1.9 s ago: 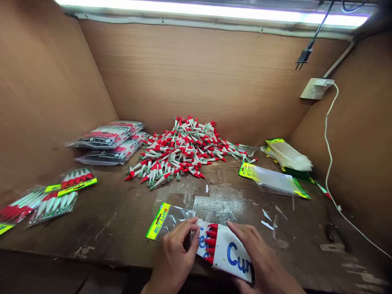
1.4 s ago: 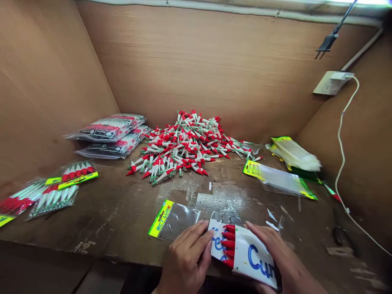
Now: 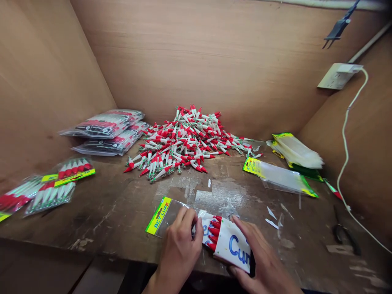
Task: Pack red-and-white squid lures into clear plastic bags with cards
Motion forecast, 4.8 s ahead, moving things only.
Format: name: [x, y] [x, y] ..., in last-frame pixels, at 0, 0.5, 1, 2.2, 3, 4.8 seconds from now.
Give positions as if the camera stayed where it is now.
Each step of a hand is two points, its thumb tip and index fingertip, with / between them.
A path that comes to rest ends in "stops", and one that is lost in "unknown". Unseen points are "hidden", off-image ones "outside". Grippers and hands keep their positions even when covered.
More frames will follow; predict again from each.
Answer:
clear plastic bag with yellow header: [171, 218] [172, 218] [176, 216] [192, 204] [199, 199] [210, 187]
white card sleeve with blue lettering: [228, 242] [228, 244] [228, 244] [231, 219] [229, 209] [229, 172]
bunch of five red-and-white squid lures: [214, 233] [213, 236] [213, 235] [217, 215] [217, 206] [209, 184]
left hand: [197, 219]/[199, 227] [196, 222]/[207, 218] [207, 223]/[212, 208] [192, 220]/[204, 203] [210, 224]/[218, 186] [210, 228]/[201, 171]
right hand: [243, 265]/[236, 221] [243, 266]/[235, 222] [240, 264]/[234, 221] [239, 235]/[231, 211] [237, 224]/[229, 199] [227, 181]/[218, 180]

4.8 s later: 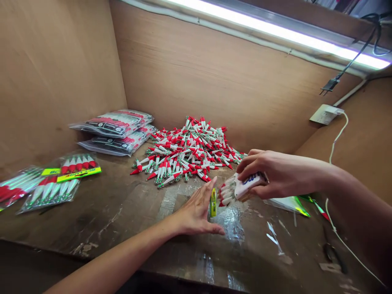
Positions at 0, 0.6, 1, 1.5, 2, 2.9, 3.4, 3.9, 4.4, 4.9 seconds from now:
clear plastic bag with yellow header: [224, 197] [214, 238] [212, 238] [211, 202] [216, 198] [217, 206] [209, 208] [208, 208] [207, 207] [203, 206]
white card sleeve with blue lettering: [247, 185] [245, 213] [259, 209] [261, 205] [263, 208] stops
bunch of five red-and-white squid lures: [227, 194] [220, 231] [218, 230] [213, 197] [214, 197] [218, 205] [213, 209] [210, 209] [212, 209] [215, 210]
left hand: [223, 237]/[216, 181] [220, 235]/[223, 226] [216, 241]/[206, 232] [220, 197]/[213, 201] [216, 198]/[219, 194] [209, 200]/[218, 199] [210, 228]/[219, 197] [209, 224]/[216, 197] [213, 224]/[218, 199] [218, 213]/[226, 209]
right hand: [252, 192]/[242, 190] [268, 222]/[243, 222] [282, 220]/[249, 191] [278, 192]/[266, 173] [234, 196]/[227, 189] [233, 195]/[231, 198] [233, 223]/[232, 219] [227, 220]/[226, 220] [225, 219]/[223, 218] [223, 222]/[222, 218]

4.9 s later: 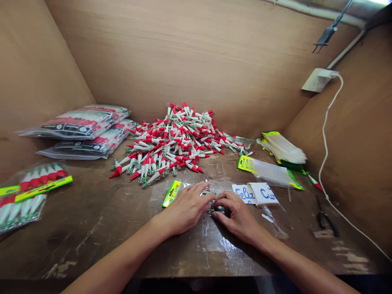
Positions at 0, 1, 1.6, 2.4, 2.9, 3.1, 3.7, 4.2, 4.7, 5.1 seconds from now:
clear plastic bag with yellow header: [192, 201] [200, 201] [198, 198] [197, 200] [195, 198] [195, 198] [193, 214] [206, 186] [205, 187] [203, 190]
bunch of five red-and-white squid lures: [205, 203] [205, 203] [206, 200] [199, 200] [196, 199] [196, 198] [199, 206] [208, 180] [205, 183] [205, 186]
left hand: [208, 206]/[217, 200] [210, 201]/[213, 205] [207, 206]/[216, 192] [196, 217]/[205, 191] [190, 214]/[198, 201] [193, 208]/[199, 200] [199, 207]/[197, 196] [213, 180]/[204, 179] [206, 176]/[204, 180] [210, 180]/[206, 182]
right hand: [215, 214]/[213, 210] [216, 211]/[215, 209] [213, 213]/[215, 212] [219, 203]/[211, 199] [212, 196]/[213, 198] [215, 193]/[212, 197] [218, 205]/[216, 203] [225, 180]/[220, 171] [219, 175]/[219, 164] [214, 171]/[214, 172]

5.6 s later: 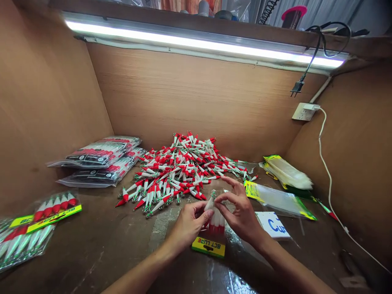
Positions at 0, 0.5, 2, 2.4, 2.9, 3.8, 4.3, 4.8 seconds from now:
clear plastic bag with yellow header: [211, 229] [213, 233] [214, 243] [213, 247] [212, 249] [202, 255] [208, 246] [206, 245]
bunch of five red-and-white squid lures: [214, 220] [215, 223] [217, 235] [217, 238] [216, 239] [208, 245] [211, 242] [211, 242]
left hand: [215, 211]/[218, 209] [215, 213]/[218, 211] [219, 226]/[214, 223] [220, 222]/[215, 223] [221, 219]/[217, 224] [204, 225]/[205, 218] [209, 263]/[214, 241] [209, 264]/[212, 238]
right hand: [219, 203]/[216, 204] [222, 206]/[218, 208] [223, 213]/[220, 214] [228, 216]/[223, 216] [226, 217]/[223, 217] [224, 227]/[221, 227] [216, 221]/[215, 221] [217, 217]/[221, 231]

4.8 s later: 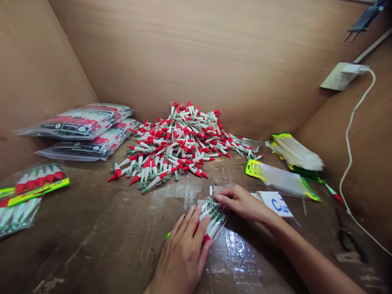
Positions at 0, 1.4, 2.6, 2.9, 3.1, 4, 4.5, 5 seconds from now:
clear plastic bag with yellow header: [204, 223] [205, 223] [204, 224] [204, 224] [204, 225] [205, 227] [211, 208] [209, 191]
bunch of five red-and-white squid lures: [209, 220] [210, 221] [208, 221] [208, 222] [209, 222] [208, 225] [214, 202] [209, 188]
left hand: [206, 240]/[211, 216] [206, 238]/[210, 215] [205, 238]/[210, 215] [206, 238]/[205, 209] [207, 239]/[207, 211] [206, 238]/[207, 208] [224, 199]/[220, 198] [218, 188]/[215, 181]
right hand: [217, 197]/[220, 209] [215, 200]/[211, 201] [221, 200]/[216, 201] [219, 202]/[214, 202] [214, 201]/[209, 203] [213, 205]/[214, 210] [239, 171]/[235, 164] [218, 186]/[217, 177]

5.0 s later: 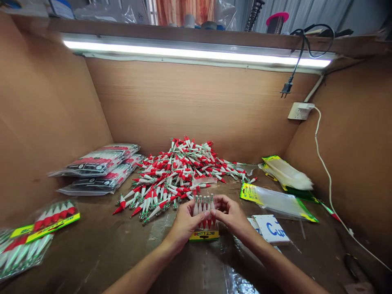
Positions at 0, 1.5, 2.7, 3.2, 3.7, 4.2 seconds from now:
clear plastic bag with yellow header: [205, 216] [214, 241] [216, 268] [212, 259] [212, 242] [213, 251]
bunch of five red-and-white squid lures: [205, 213] [213, 236] [215, 259] [212, 253] [210, 235] [212, 244]
left hand: [211, 212]/[209, 206] [209, 208]/[213, 213] [212, 222]/[212, 233] [211, 214]/[214, 214] [202, 203]/[206, 199] [209, 212]/[212, 212]
right hand: [212, 211]/[212, 202] [217, 204]/[216, 211] [212, 215]/[210, 218] [220, 195]/[217, 197] [265, 176]/[261, 168] [217, 215]/[218, 220]

